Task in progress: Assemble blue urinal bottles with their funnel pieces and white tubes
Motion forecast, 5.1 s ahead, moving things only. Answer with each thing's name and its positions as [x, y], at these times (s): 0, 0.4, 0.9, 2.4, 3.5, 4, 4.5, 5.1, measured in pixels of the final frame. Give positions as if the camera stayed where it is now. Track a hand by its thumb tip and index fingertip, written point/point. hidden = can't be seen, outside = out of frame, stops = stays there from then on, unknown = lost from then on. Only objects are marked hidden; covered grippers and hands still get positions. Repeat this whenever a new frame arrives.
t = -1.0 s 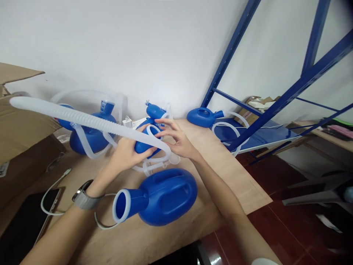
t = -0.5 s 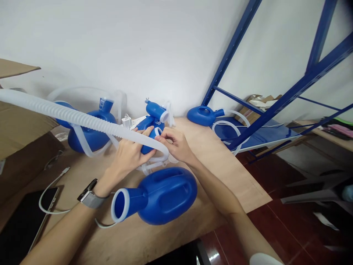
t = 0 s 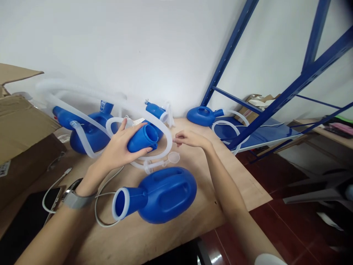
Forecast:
blue urinal bottle: [164, 195] [164, 195] [164, 195] [172, 183] [203, 168] stops
blue funnel piece with handle: [142, 139] [113, 161] [119, 171] [112, 188] [116, 178] [102, 210] [117, 241] [126, 242]
white corrugated tube: [99, 98] [83, 144] stops
white plastic ring: [178, 141] [179, 152] [155, 184] [143, 175] stops
white plastic ring: [121, 204] [121, 204] [121, 204] [122, 211] [140, 208] [147, 194] [143, 218] [154, 219]
left hand: [152, 147]/[148, 124] [123, 171]/[125, 139] [128, 172]/[128, 157] [128, 222]/[112, 237] [130, 188]/[130, 173] [111, 220]/[106, 190] [126, 242]/[120, 216] [132, 240]/[126, 216]
right hand: [171, 141]/[178, 146] [178, 156]/[183, 160] [155, 207]/[155, 201] [138, 215]/[139, 188] [180, 193]/[178, 185] [143, 201]/[139, 181] [139, 237]/[126, 211] [132, 243]/[136, 203]

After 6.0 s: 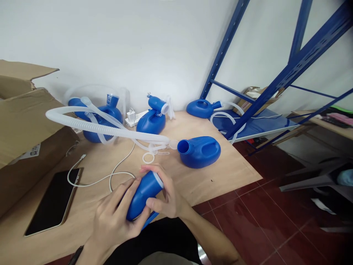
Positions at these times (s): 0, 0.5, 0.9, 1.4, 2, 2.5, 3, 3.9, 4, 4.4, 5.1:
blue urinal bottle: [200, 152] [200, 152] [200, 152] [200, 152] [199, 153] [198, 153] [198, 153] [202, 143] stops
blue funnel piece with handle: [143, 197] [118, 171] [118, 172] [118, 172] [118, 172] [118, 172] [118, 172] [117, 173] [117, 175] [133, 190] [133, 192]
white corrugated tube: [99, 129] [99, 129] [99, 129] [99, 129] [99, 129] [99, 129] [99, 129] [102, 122] [83, 156] stops
white plastic ring: [148, 158] [148, 158] [156, 176] [176, 165] [185, 149] [185, 151] [184, 143] [184, 131] stops
white plastic ring: [158, 179] [130, 160] [127, 156] [127, 156] [127, 156] [127, 156] [127, 156] [126, 156] [127, 159] [148, 174] [145, 174]
translucent cap with strap: [173, 145] [173, 145] [173, 145] [173, 145] hidden hidden hidden [174, 144] [174, 147] [164, 169] [146, 171]
left hand: [144, 197]/[141, 180] [121, 171]/[117, 160] [148, 179]/[156, 169] [175, 172]/[181, 156] [191, 157]/[188, 143] [189, 158]/[188, 144] unknown
right hand: [145, 206]/[142, 169] [146, 174]/[145, 158] [162, 179]/[157, 180] [180, 166]/[177, 167] [201, 149]/[201, 138] [200, 150]/[199, 139] [201, 145]/[200, 136] [168, 154]/[167, 146] [169, 159]/[170, 154] [171, 174]/[168, 158] [153, 181]/[144, 167]

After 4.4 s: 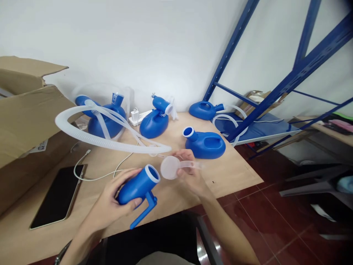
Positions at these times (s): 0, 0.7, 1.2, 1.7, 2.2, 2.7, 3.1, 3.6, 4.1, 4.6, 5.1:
blue funnel piece with handle: [137, 188] [139, 189] [134, 186] [129, 186] [131, 192] [127, 190] [127, 189] [129, 194] [116, 172] [104, 166] [104, 166]
white corrugated tube: [99, 142] [99, 142] [99, 142] [99, 142] [99, 142] [99, 142] [99, 142] [99, 142] [99, 142] [99, 142] [139, 97]
white plastic ring: [153, 173] [151, 172] [146, 167] [138, 167] [141, 174] [136, 173] [134, 171] [137, 175] hidden hidden hidden
translucent cap with strap: [170, 168] [153, 169] [147, 164] [140, 165] [141, 171] [136, 170] [134, 168] [138, 173] [125, 159] [116, 149] [116, 149]
left hand: [140, 194]/[140, 171] [143, 190]/[141, 173] [141, 184]/[134, 168] [137, 184]/[124, 166] [136, 191]/[126, 175] [133, 189]/[121, 175] [133, 188]/[119, 176] [135, 192]/[122, 180] [123, 169]/[117, 161] [139, 161]/[144, 153] [154, 153]/[155, 141]
right hand: [177, 173]/[173, 157] [159, 179]/[151, 165] [148, 189]/[145, 158] [156, 190]/[148, 178] [151, 183]/[156, 177] [153, 181]/[153, 183] [153, 186]/[145, 187] [150, 195]/[146, 191] [168, 175]/[164, 171] [158, 163]/[155, 158] [169, 144]/[164, 132]

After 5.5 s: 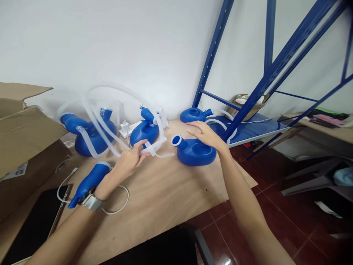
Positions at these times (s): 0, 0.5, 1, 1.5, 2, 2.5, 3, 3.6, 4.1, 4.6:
blue urinal bottle: [196, 152] [193, 156] [192, 156] [193, 157] stops
white corrugated tube: [121, 88] [126, 130] [133, 128] [126, 131] [126, 129] [131, 130] [131, 130] [129, 129] [128, 131] [127, 131]
left hand: [146, 152]/[144, 139] [172, 138]/[167, 142] [171, 139]/[167, 144] [170, 140]/[169, 140] [177, 143]/[176, 143] [184, 127]/[181, 138] [189, 132]/[183, 139] [184, 141]/[178, 145] [182, 143]/[178, 146] [182, 143]/[178, 146]
right hand: [187, 132]/[184, 126] [184, 150]/[183, 141] [183, 148]/[184, 142] stops

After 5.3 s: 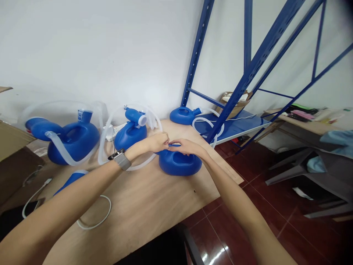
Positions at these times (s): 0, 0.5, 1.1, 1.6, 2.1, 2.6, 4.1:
blue urinal bottle: [180, 160] [179, 161] [181, 162] [192, 151] stops
blue funnel piece with handle: [73, 181] [73, 181] [73, 181] [38, 209] [70, 189] [74, 177] [50, 183]
white corrugated tube: [103, 136] [107, 133] [100, 141] [124, 157] [124, 153] [122, 149] [121, 149]
translucent cap with strap: [82, 172] [82, 172] [82, 172] [86, 171] [90, 170] [101, 163] [20, 187]
left hand: [167, 146]/[166, 146] [167, 147]/[162, 151] [167, 146]/[164, 146] [100, 176]/[102, 172] [88, 183]/[81, 171] [93, 176]/[85, 157] [57, 176]/[22, 189]
right hand: [166, 149]/[167, 145] [165, 149]/[167, 146] [168, 148]/[169, 147] [188, 136]/[187, 132] [134, 167]/[134, 156] [133, 180]/[129, 165] [123, 183]/[115, 177]

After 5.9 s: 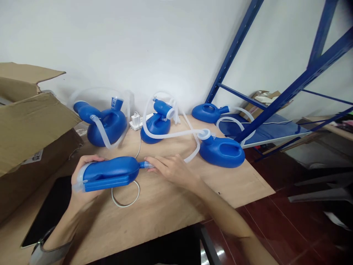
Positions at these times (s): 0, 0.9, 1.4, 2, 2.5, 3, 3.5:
blue funnel piece with handle: [110, 174] hidden hidden [91, 208] [117, 209] [116, 211] [117, 220]
translucent cap with strap: [81, 179] hidden hidden [58, 227] [90, 224] [88, 227] [88, 244]
right hand: [149, 168]/[144, 160] [185, 154]/[185, 144] [194, 140]/[192, 140] [186, 165]/[179, 168] [156, 185]/[145, 182] [155, 188]/[152, 194] [149, 194]/[150, 191]

